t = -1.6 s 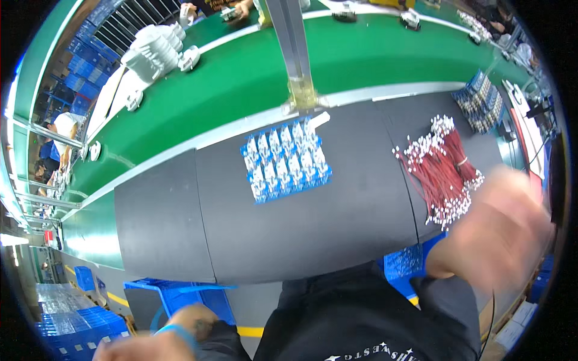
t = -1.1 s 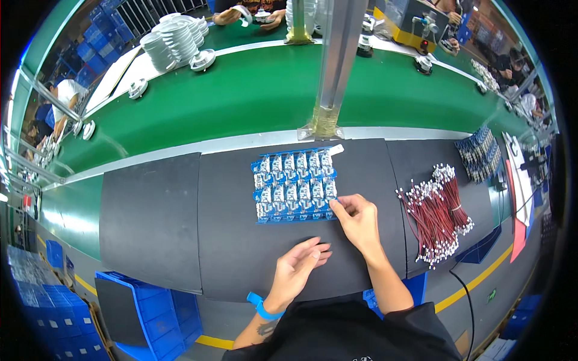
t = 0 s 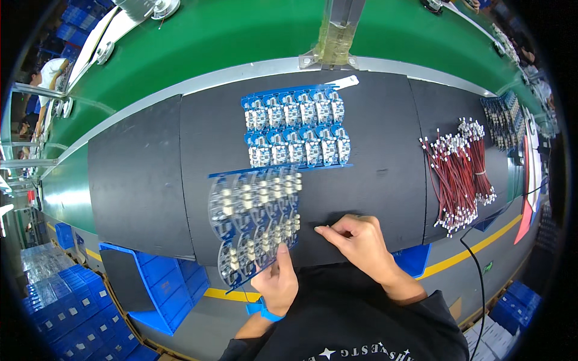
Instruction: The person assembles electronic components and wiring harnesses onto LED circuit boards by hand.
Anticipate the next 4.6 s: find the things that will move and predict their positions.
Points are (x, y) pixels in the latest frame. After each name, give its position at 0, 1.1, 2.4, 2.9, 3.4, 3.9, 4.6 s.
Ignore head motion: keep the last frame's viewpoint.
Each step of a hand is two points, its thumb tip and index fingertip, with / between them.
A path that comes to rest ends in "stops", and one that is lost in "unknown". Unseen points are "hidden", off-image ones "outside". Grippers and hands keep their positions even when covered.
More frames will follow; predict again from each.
blue circuit board panel: (256, 222) (277, 226) (247, 229) (265, 229) (259, 222) (233, 217) (242, 230)
left hand: (281, 247)/(282, 247) (288, 251)/(288, 242) (263, 250)/(254, 238) (276, 260)/(261, 239) (268, 250)/(250, 232) (236, 246)/(226, 227) (259, 250)/(230, 234)
right hand: (327, 232)/(337, 232) (292, 243)/(291, 244) (309, 232)/(310, 230) (274, 261)/(271, 255) (283, 257)/(282, 244) (289, 250)/(289, 246) (290, 201)/(290, 212)

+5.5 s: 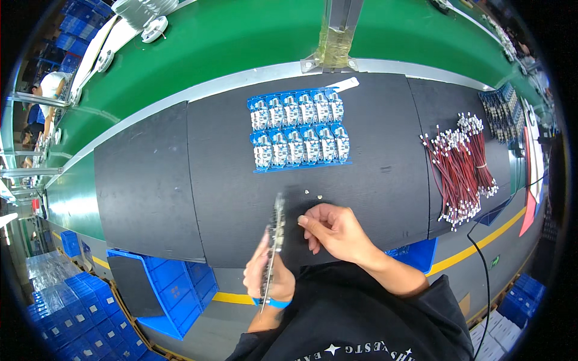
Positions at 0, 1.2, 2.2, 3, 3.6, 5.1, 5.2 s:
blue circuit board panel: (274, 245) (285, 241) (289, 241) (266, 244) (274, 247) (292, 240) (292, 240)
left hand: (272, 249)/(266, 251) (286, 246)/(277, 241) (285, 244)/(281, 242) (276, 260)/(250, 253) (282, 261)/(257, 258) (296, 252)/(280, 251) (297, 252)/(282, 250)
right hand: (303, 222)/(302, 226) (302, 217)/(295, 218) (313, 232)/(306, 224) (313, 210)/(318, 197) (313, 207)/(316, 194) (310, 210)/(311, 194) (310, 208)/(310, 193)

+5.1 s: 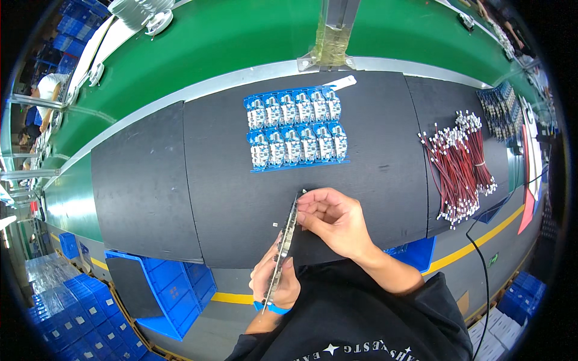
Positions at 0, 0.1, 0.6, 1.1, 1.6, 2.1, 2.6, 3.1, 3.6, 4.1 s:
blue circuit board panel: (284, 247) (283, 247) (286, 245) (287, 244) (289, 244) (292, 241) (293, 241) (294, 242) (298, 243) (288, 247)
left hand: (287, 259)/(271, 258) (288, 259)/(273, 258) (287, 258)/(274, 257) (290, 253)/(274, 251) (293, 253)/(278, 251) (295, 252)/(280, 250) (296, 251)/(281, 251) (298, 252)/(284, 249) (299, 251)/(289, 250) (294, 252)/(281, 250)
right hand: (300, 218)/(301, 202) (300, 216)/(300, 201) (301, 225)/(299, 205) (303, 217)/(302, 198) (305, 219)/(305, 204) (306, 223)/(304, 201) (308, 223)/(306, 197) (307, 226)/(305, 197) (316, 232)/(313, 198) (325, 223)/(320, 199)

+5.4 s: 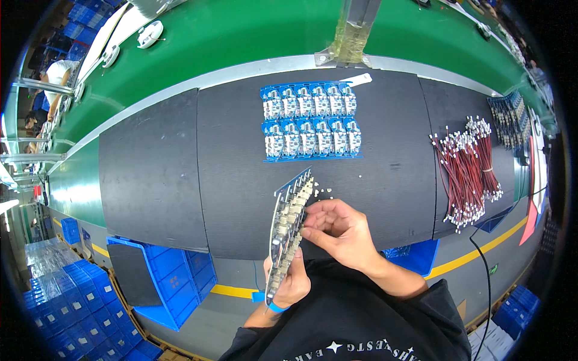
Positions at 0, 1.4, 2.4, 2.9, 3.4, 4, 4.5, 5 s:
blue circuit board panel: (288, 233) (288, 230) (286, 225) (271, 221) (252, 219) (249, 222) (272, 220) (273, 219)
left hand: (300, 251)/(291, 238) (294, 244)/(286, 233) (290, 242)/(282, 227) (280, 239)/(271, 227) (271, 244)/(255, 228) (270, 247)/(244, 229) (280, 244)/(273, 228) (279, 243)/(269, 227)
right hand: (307, 230)/(310, 209) (298, 234)/(299, 215) (296, 237)/(294, 216) (307, 231)/(313, 211) (329, 263)/(330, 249) (325, 256)/(324, 251) (294, 256)/(296, 241) (280, 254)/(280, 239)

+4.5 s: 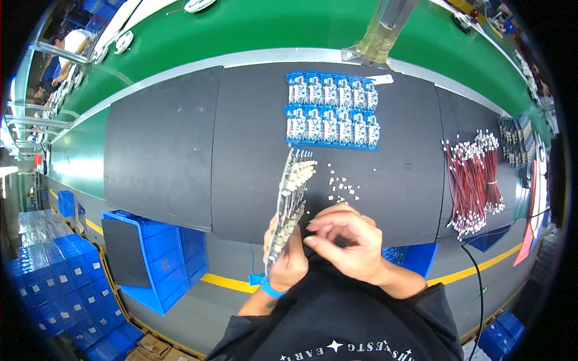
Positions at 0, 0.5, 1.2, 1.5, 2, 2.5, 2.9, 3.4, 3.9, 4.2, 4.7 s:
blue circuit board panel: (290, 206) (291, 205) (292, 204) (294, 203) (302, 200) (302, 198) (285, 183) (379, 183) (418, 196) (422, 191) (415, 209)
left hand: (294, 232)/(290, 213) (292, 232)/(285, 214) (290, 230)/(284, 211) (289, 228)/(286, 208) (301, 227)/(292, 204) (299, 224)/(288, 203) (273, 219)/(265, 198) (351, 236)/(345, 202) (350, 224)/(348, 185) (352, 223)/(353, 186) (333, 225)/(318, 178)
right hand: (311, 240)/(316, 223) (298, 234)/(301, 218) (299, 230)/(296, 211) (301, 222)/(300, 204) (313, 228)/(312, 207) (315, 224)/(313, 205) (319, 205)/(318, 193) (410, 202)/(410, 182) (436, 208)/(451, 192) (408, 198)/(425, 150) (441, 229)/(440, 237)

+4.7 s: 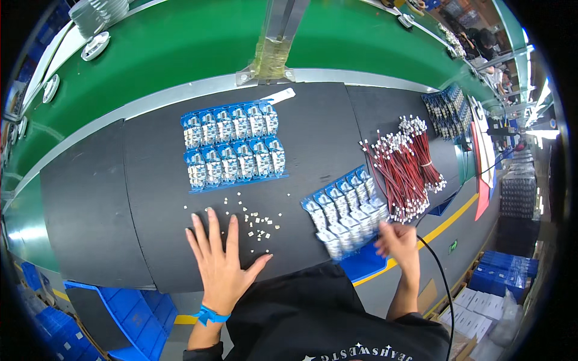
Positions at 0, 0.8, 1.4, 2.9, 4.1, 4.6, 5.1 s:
blue circuit board panel: (233, 144) (233, 144) (232, 165) (208, 253) (253, 276) (222, 252) (218, 262)
left hand: (264, 257)/(233, 218) (274, 250)/(257, 219) (256, 230)/(247, 193) (240, 268)/(224, 249) (174, 288)/(222, 260) (233, 288)/(214, 255) (240, 274)/(222, 261)
right hand: (380, 225)/(382, 232) (287, 212)/(288, 186) (272, 207)/(278, 173) (251, 253)/(257, 250) (272, 217)/(264, 224) (270, 197)/(279, 187) (262, 237)/(267, 235)

